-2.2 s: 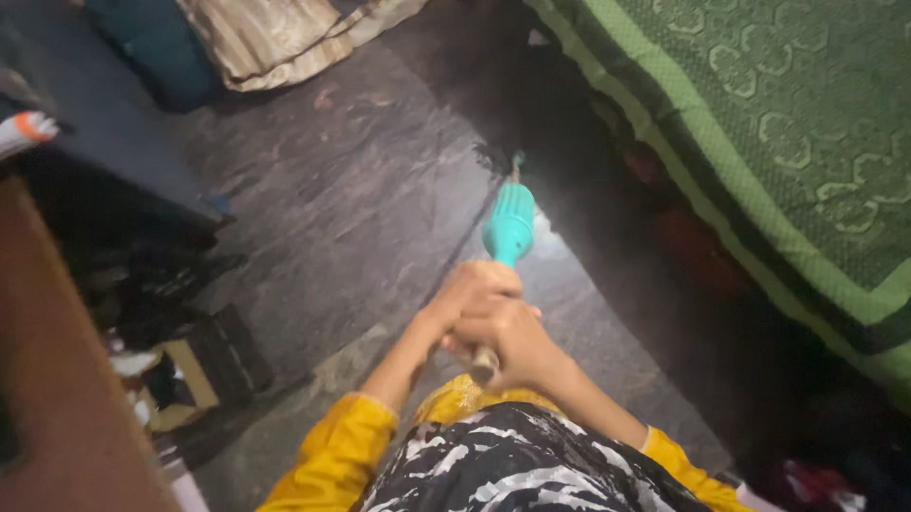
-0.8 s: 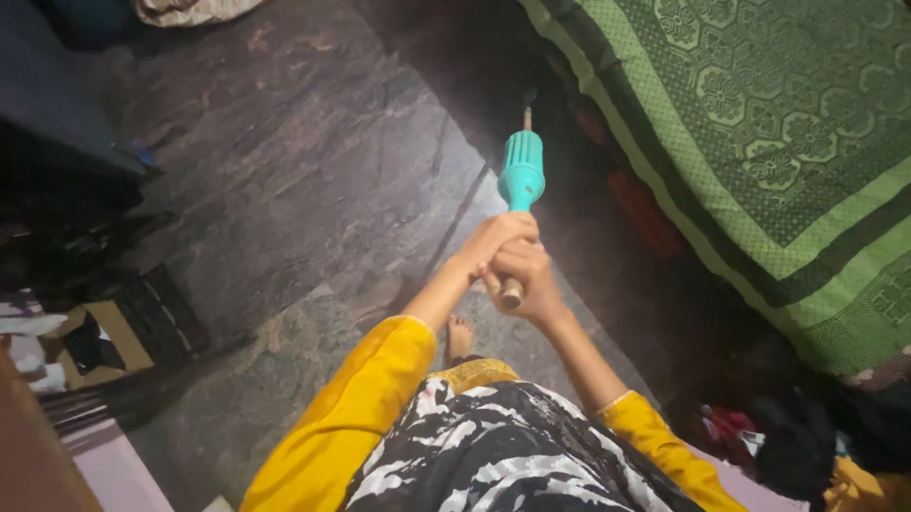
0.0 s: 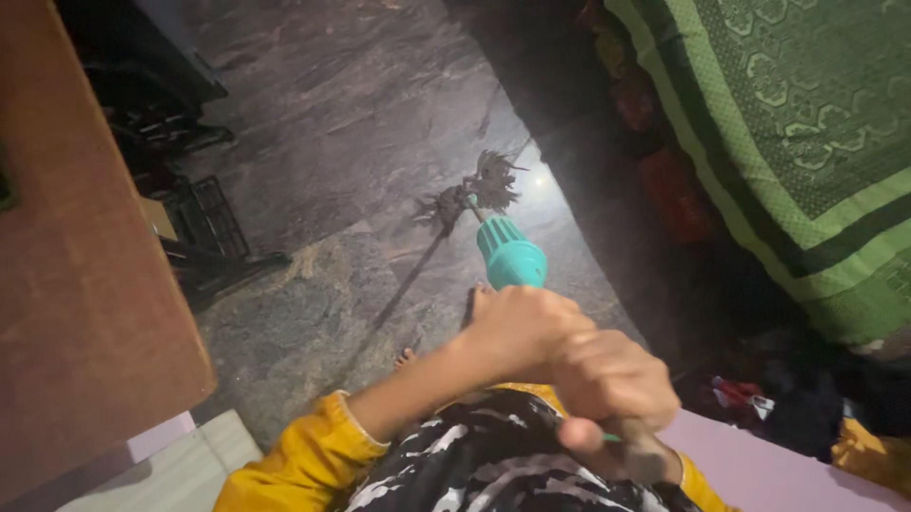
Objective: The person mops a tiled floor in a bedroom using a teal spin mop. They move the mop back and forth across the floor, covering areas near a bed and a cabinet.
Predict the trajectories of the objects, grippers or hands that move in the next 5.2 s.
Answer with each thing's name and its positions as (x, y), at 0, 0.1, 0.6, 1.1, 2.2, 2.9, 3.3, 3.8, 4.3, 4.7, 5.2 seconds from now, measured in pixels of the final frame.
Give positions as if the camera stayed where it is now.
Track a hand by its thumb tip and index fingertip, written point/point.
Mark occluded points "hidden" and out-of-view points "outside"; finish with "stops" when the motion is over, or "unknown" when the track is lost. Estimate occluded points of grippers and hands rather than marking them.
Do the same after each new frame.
teal mop: (510, 256) (518, 251) (550, 124) (521, 104) (520, 274) (426, 148) (477, 313) (532, 402) (463, 264) (335, 190) (453, 370)
left hand: (575, 359)/(566, 346) (602, 349)/(588, 338) (606, 209)/(603, 202) (547, 184)/(545, 183) (648, 377)/(638, 360) (478, 211)/(474, 212) (575, 380)/(572, 366) (725, 495)/(695, 467) (613, 308)/(603, 304) (415, 229)/(409, 229) (578, 425)/(573, 412)
right hand: (564, 424)/(584, 419) (609, 421)/(615, 408) (636, 195)/(623, 209) (552, 175)/(553, 183) (728, 418)/(695, 404) (469, 225)/(477, 229) (587, 451)/(589, 433) outside (682, 330)/(671, 324) (400, 247)/(407, 249) (612, 455)/(603, 442)

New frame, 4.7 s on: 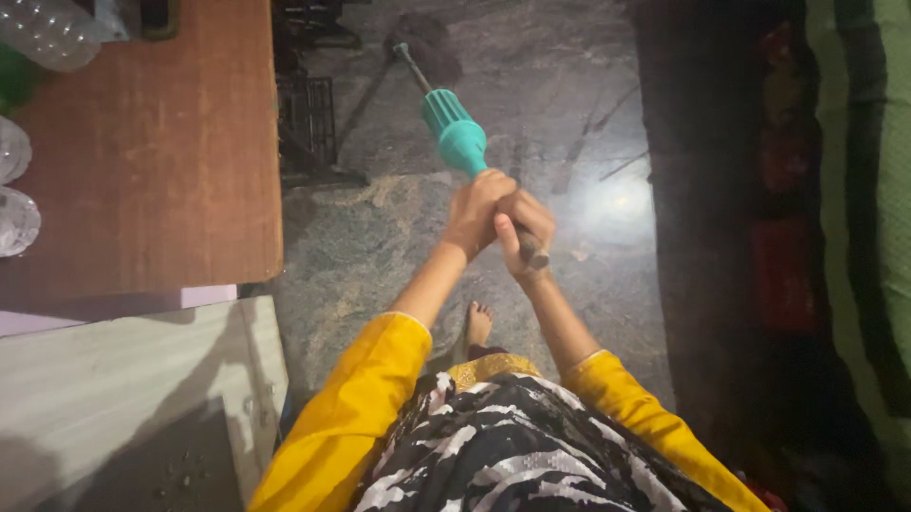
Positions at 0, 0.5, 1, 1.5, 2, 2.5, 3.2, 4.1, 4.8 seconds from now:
teal mop: (455, 132) (505, 357) (542, 418) (566, 331) (449, 202) (420, 340) (515, 496) (657, 299) outside
left hand: (513, 201)/(508, 200) (606, 466)/(607, 450) outside (764, 476)/(766, 432) (531, 271)/(529, 267) (502, 417)/(479, 402) outside (625, 368)/(618, 359) outside
right hand: (498, 215)/(502, 219) outside/(634, 498) outside outside (537, 284)/(537, 291) (448, 489)/(451, 488) outside (586, 402)/(592, 404) outside

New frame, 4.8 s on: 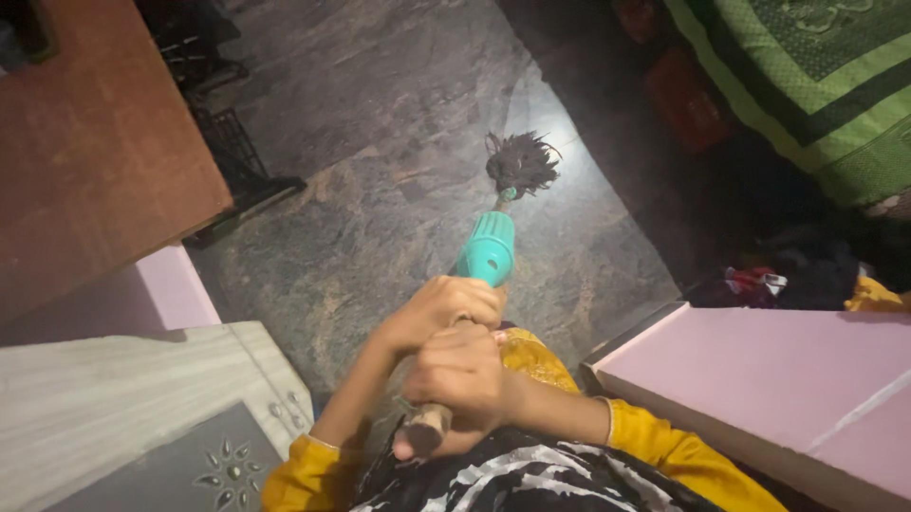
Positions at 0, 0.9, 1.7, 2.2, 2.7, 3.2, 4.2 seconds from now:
teal mop: (488, 250) (625, 42) (536, 297) (562, 276) (674, 155) (616, 256) (633, 254)
left hand: (501, 340)/(483, 330) (615, 130)/(603, 123) (493, 411)/(489, 386) (535, 341)/(515, 332) (652, 241)/(634, 228) (594, 324)/(579, 309) (601, 324)/(591, 313)
right hand: (399, 453)/(417, 396) (578, 145)/(598, 134) (392, 476)/(409, 434) (427, 443)/(436, 406) (604, 257)/(627, 256) (501, 369)/(513, 355) (521, 357)/(541, 347)

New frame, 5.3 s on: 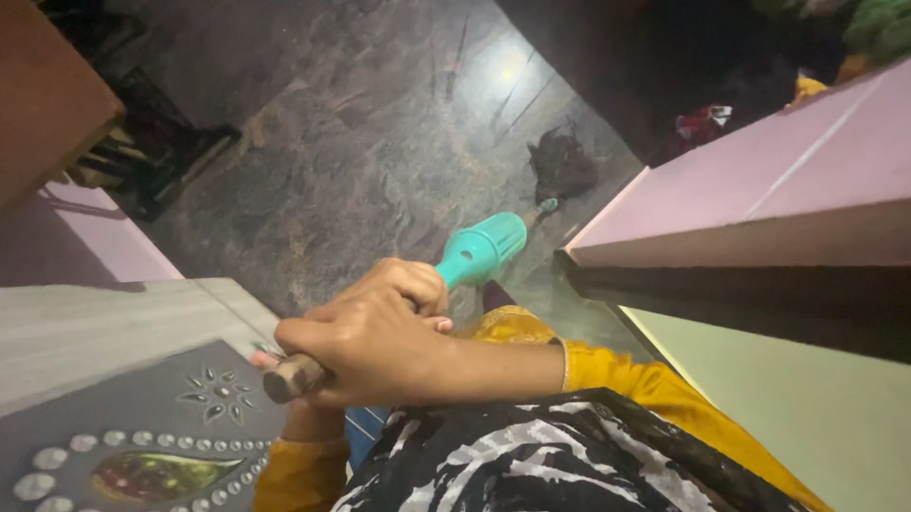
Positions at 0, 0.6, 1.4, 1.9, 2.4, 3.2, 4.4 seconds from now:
teal mop: (484, 247) (583, 146) (569, 123) (373, 225) (330, 154) (379, 106) (313, 193)
left hand: (448, 320)/(423, 307) (553, 211)/(542, 195) (549, 183)/(533, 168) (382, 279)/(367, 279) (409, 215)/(393, 225) (472, 138)/(465, 147) (429, 171)/(422, 176)
right hand: (269, 374)/(310, 352) (439, 209)/(468, 209) (448, 210)/(472, 205) (260, 368)/(293, 338) (383, 319)/(392, 302) (473, 170)/(481, 172) (439, 193)/(445, 188)

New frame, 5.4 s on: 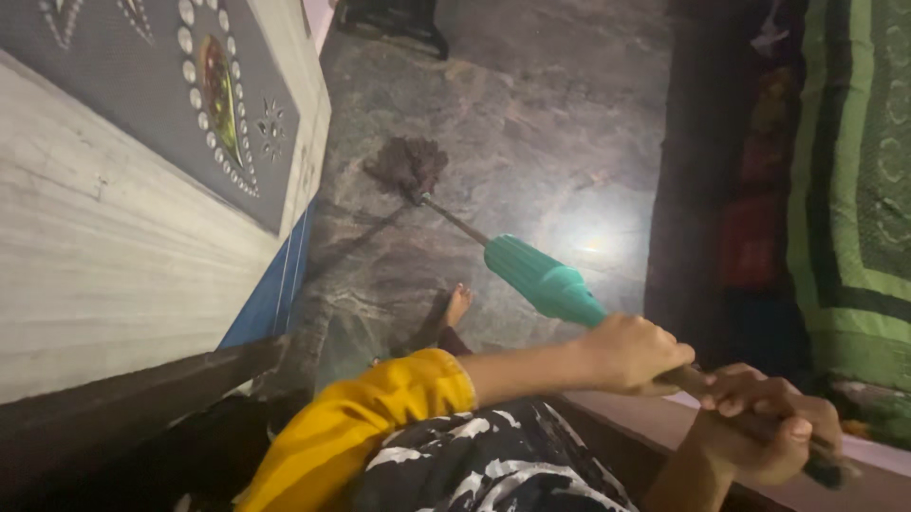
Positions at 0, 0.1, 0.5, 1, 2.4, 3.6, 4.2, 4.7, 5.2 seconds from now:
teal mop: (542, 280) (544, 285) (521, 212) (440, 71) (551, 114) (554, 45) outside outside outside
left hand: (678, 393)/(674, 363) (683, 402)/(672, 373) (639, 295)/(629, 289) (499, 137)/(491, 140) (580, 221)/(576, 213) (602, 161)/(596, 153) (586, 71)/(579, 68) (570, 5)/(565, 3) outside
right hand: (800, 421)/(763, 412) (806, 437)/(777, 430) (717, 322)/(703, 320) (495, 143)/(500, 145) (587, 196)/(586, 215) (643, 96)/(624, 124) (609, 5)/(600, 20) outside outside

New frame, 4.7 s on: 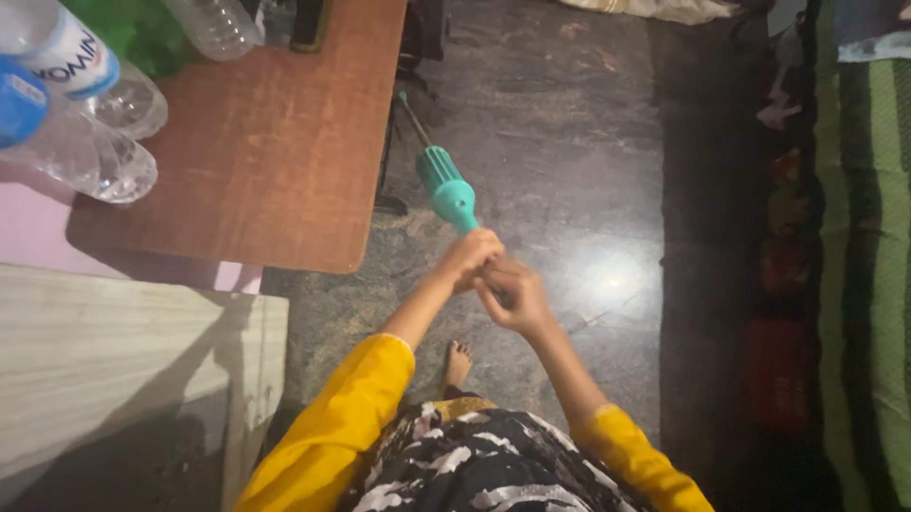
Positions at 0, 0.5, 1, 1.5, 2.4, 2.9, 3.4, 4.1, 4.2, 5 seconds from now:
teal mop: (447, 188) (428, 308) (399, 263) (506, 74) (571, 44) (585, 214) (616, 160) (663, 43) (664, 70) (662, 133)
left hand: (501, 267)/(496, 261) (490, 421)/(500, 406) (442, 380)/(447, 366) (537, 194)/(533, 185) (602, 144)/(600, 135) (623, 334)/(674, 326) (629, 266)/(640, 254) (675, 112)/(667, 110) (676, 152)/(661, 149) (638, 235)/(637, 222)
right hand: (480, 282)/(486, 286) (441, 473)/(450, 468) (369, 388)/(388, 390) (504, 155)/(518, 169) (597, 110)/(599, 112) (688, 344)/(664, 362) (675, 256)/(660, 270) (645, 108)/(657, 121) (652, 139)/(664, 150) (631, 202)/(647, 212)

